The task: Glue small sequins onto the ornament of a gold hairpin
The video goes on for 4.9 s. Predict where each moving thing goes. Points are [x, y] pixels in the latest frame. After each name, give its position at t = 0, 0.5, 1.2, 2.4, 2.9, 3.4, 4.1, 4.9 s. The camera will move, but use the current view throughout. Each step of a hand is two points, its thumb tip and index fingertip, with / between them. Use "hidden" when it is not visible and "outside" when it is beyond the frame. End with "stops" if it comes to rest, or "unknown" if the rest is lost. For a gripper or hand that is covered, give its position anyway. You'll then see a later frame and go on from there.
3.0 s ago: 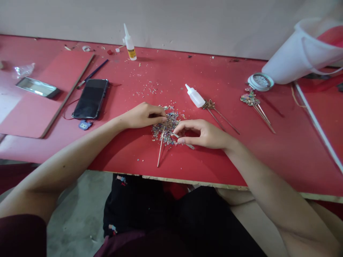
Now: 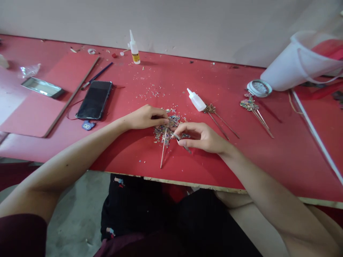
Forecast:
metal tweezers: [181, 141] [178, 152] [181, 142] [182, 143] [182, 142] [177, 147] [179, 140] [178, 141]
right hand: [179, 144]/[176, 139] [179, 157]/[172, 150] [179, 142]/[175, 136] [178, 144]/[175, 139] [180, 143]/[176, 139] [176, 150]/[172, 146] [176, 140]/[174, 134] [175, 141]/[173, 136]

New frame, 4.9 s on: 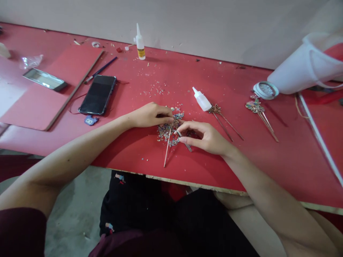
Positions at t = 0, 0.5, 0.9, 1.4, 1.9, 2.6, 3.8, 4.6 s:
right hand: [180, 140]/[178, 135] [180, 142]/[177, 137] [180, 145]/[177, 141] [180, 144]/[177, 139] [180, 144]/[177, 138] [180, 145]/[176, 140] [181, 146]/[176, 141] [182, 148]/[175, 143]

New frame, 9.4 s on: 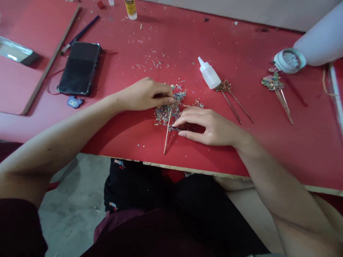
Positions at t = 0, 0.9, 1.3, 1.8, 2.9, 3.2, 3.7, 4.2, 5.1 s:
metal tweezers: [178, 130] [177, 129] [177, 129] [177, 128] [178, 125] [182, 117] [196, 97] [190, 110] [187, 114]
right hand: [181, 135]/[174, 130] [180, 134]/[173, 129] [180, 134]/[173, 129] [180, 133]/[173, 129] [181, 131]/[174, 125] [185, 121]/[178, 117] [201, 98]/[193, 96] [190, 115]/[184, 111] [187, 119]/[182, 115]

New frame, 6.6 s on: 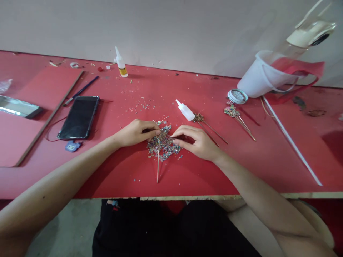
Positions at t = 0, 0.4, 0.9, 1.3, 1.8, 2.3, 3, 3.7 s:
metal tweezers: [175, 138] [178, 136] [176, 139] [179, 137] [179, 138] [174, 155] [172, 159] [168, 163]
left hand: [160, 133]/[159, 136] [160, 133]/[158, 137] [159, 133]/[158, 136] [160, 133]/[158, 136] [160, 133]/[158, 136] [158, 128]/[155, 134] [157, 127]/[153, 134] [156, 126]/[153, 133]
right hand: [174, 142]/[171, 140] [176, 141]/[174, 138] [175, 145]/[174, 140] [179, 143]/[178, 138] [179, 143]/[178, 139] [175, 161]/[172, 156] [173, 166]/[168, 163] [168, 168]/[164, 165]

